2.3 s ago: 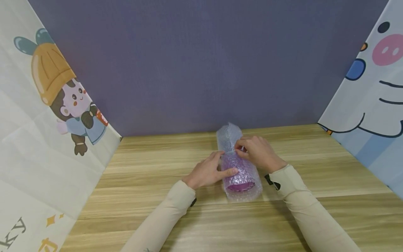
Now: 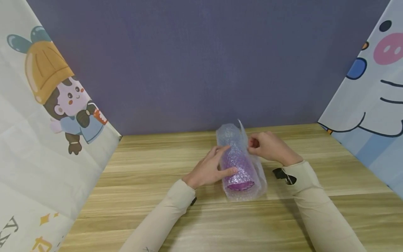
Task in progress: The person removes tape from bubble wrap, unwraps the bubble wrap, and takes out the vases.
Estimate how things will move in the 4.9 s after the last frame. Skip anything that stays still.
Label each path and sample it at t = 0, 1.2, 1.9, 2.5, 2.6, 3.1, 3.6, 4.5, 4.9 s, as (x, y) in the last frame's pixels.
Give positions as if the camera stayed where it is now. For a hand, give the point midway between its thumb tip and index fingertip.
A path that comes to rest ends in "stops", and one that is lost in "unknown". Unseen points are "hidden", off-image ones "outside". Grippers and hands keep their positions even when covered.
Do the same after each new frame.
clear bubble wrap sheet: (240, 162) (238, 175) (242, 175) (245, 175) (245, 175) (247, 176) stops
left hand: (236, 158) (233, 174) stops
right hand: (253, 150) (257, 159) (265, 160) (271, 162) (272, 163) (276, 167) (281, 171) (280, 163) (266, 161)

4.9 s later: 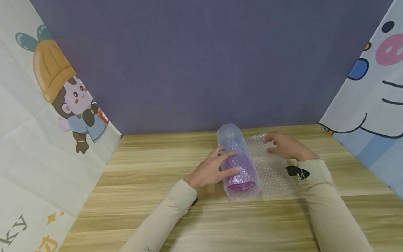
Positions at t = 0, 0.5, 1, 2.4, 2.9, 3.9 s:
clear bubble wrap sheet: (253, 164) (253, 164) (250, 164) (242, 165) stops
blue and purple glass vase: (237, 163) (237, 163) (233, 163) (221, 164) (221, 163) (217, 163)
left hand: (241, 161) (240, 161) (236, 160) (220, 159) (218, 160) (211, 162)
right hand: (268, 148) (259, 156) (257, 160) (252, 166) stops

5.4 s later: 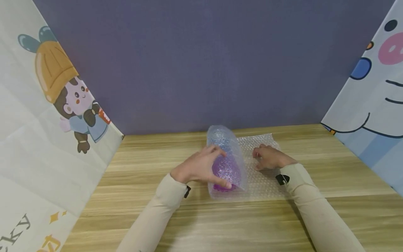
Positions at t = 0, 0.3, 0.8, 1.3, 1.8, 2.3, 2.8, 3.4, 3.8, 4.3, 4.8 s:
clear bubble wrap sheet: (244, 165) (245, 165) (247, 164) (246, 164) (244, 164) (239, 165) (240, 164) (240, 161) (239, 162) (238, 162) (240, 149)
left hand: (230, 171) (231, 173) (236, 170) (235, 166) (231, 161) (219, 152) (217, 148) (214, 139) (211, 134) (206, 135) (207, 129)
right hand: (257, 165) (257, 165) (258, 164) (259, 164) (259, 164) (257, 165) (258, 165) (258, 162) (258, 162) (259, 162) (260, 148)

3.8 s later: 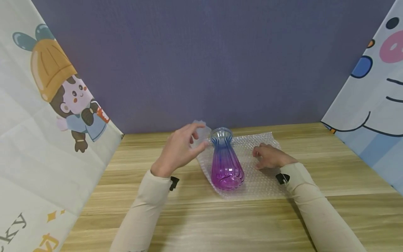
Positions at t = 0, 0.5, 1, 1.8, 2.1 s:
clear bubble wrap sheet: (237, 163) (236, 164) (239, 150) (237, 150) (231, 161)
left hand: (208, 135) (203, 136) (205, 130) (198, 129) (187, 139)
right hand: (257, 164) (258, 163) (259, 149) (259, 148) (259, 159)

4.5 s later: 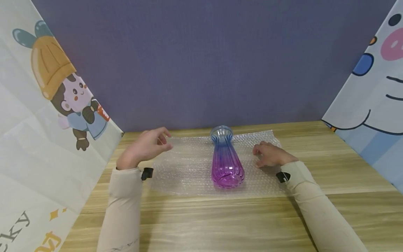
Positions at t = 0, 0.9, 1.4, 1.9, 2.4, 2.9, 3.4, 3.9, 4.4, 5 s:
left hand: (172, 143) (196, 145) (200, 156) (200, 160) (199, 164) stops
right hand: (258, 162) (259, 161) (260, 157) (260, 157) (260, 161) (259, 161) (257, 160) (255, 148) (247, 140) (238, 144)

